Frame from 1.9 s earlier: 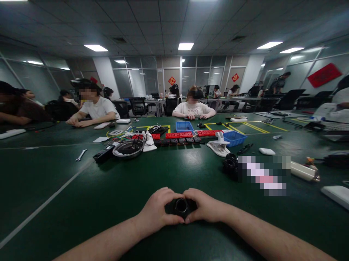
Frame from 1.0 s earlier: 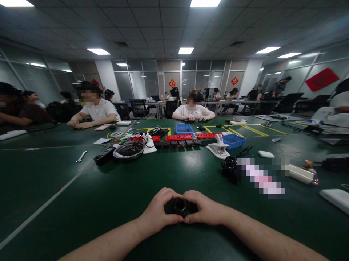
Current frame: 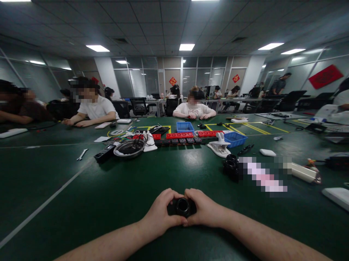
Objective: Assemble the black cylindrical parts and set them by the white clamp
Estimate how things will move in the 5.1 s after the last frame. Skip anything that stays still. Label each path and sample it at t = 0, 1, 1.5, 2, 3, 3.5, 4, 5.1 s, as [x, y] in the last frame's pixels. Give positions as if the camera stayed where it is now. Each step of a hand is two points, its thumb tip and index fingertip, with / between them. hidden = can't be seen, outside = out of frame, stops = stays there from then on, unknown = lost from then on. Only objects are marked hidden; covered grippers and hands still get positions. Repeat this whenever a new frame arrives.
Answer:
left hand: [187, 222]/[183, 202] [185, 218]/[185, 197] [185, 217]/[185, 198] [184, 216]/[179, 201] [185, 215]/[185, 197] [183, 215]/[185, 197] [185, 215]/[180, 199] [182, 214]/[185, 195]
right hand: [184, 227]/[188, 207] [188, 222]/[181, 208] [187, 222]/[182, 208] [180, 219]/[186, 206] [186, 221]/[185, 208] [188, 219]/[183, 208] [180, 220]/[186, 204] [186, 218]/[183, 206]

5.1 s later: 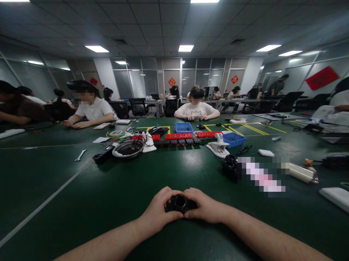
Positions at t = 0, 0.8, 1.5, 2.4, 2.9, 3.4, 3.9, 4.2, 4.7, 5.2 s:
right hand: [185, 218]/[182, 207] [177, 219]/[186, 205] [185, 221]/[182, 207] [184, 221]/[182, 206] [178, 218]/[183, 202] [185, 220]/[181, 205] [186, 220]/[181, 206] [186, 220]/[182, 206] [178, 221]/[186, 205] [185, 222]/[180, 206]

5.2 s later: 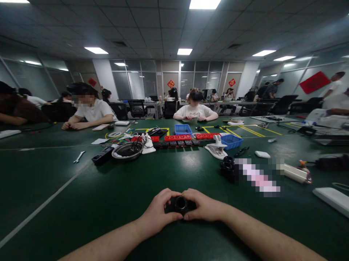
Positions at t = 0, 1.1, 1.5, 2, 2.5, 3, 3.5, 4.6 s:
right hand: [184, 222]/[179, 207] [183, 223]/[183, 206] [176, 221]/[184, 204] [184, 223]/[181, 209] [184, 222]/[179, 209] [184, 222]/[180, 210] [179, 223]/[185, 206] [185, 220]/[180, 208]

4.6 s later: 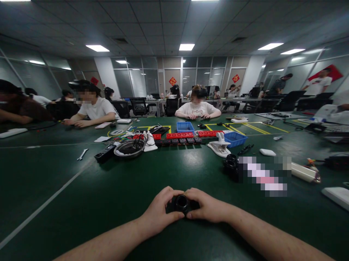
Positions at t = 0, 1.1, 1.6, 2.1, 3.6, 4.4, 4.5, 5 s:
right hand: [188, 219]/[182, 207] [179, 218]/[184, 200] [188, 220]/[182, 206] [188, 218]/[183, 207] [186, 219]/[181, 204] [187, 218]/[183, 206] [187, 218]/[185, 205] [179, 219]/[183, 200]

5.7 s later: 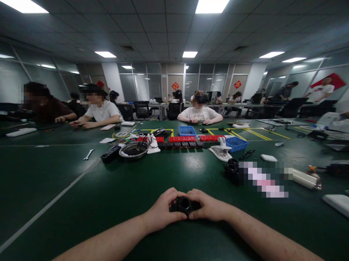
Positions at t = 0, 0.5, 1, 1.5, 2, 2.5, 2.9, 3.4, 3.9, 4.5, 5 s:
right hand: [190, 221]/[183, 208] [190, 221]/[185, 208] [182, 224]/[189, 207] [186, 227]/[183, 205] [189, 220]/[184, 209] [188, 220]/[185, 208] [188, 223]/[189, 207] [180, 219]/[187, 203] [189, 222]/[182, 205] [188, 222]/[185, 207] [180, 220]/[188, 204]

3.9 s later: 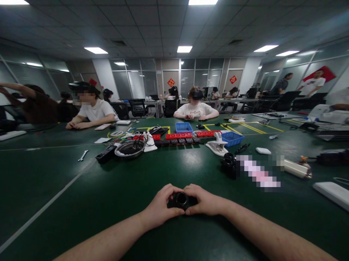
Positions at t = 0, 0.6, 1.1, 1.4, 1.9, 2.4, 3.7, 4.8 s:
right hand: [186, 217]/[179, 201] [186, 217]/[182, 202] [177, 215]/[185, 200] [184, 221]/[181, 202] [186, 219]/[180, 205] stops

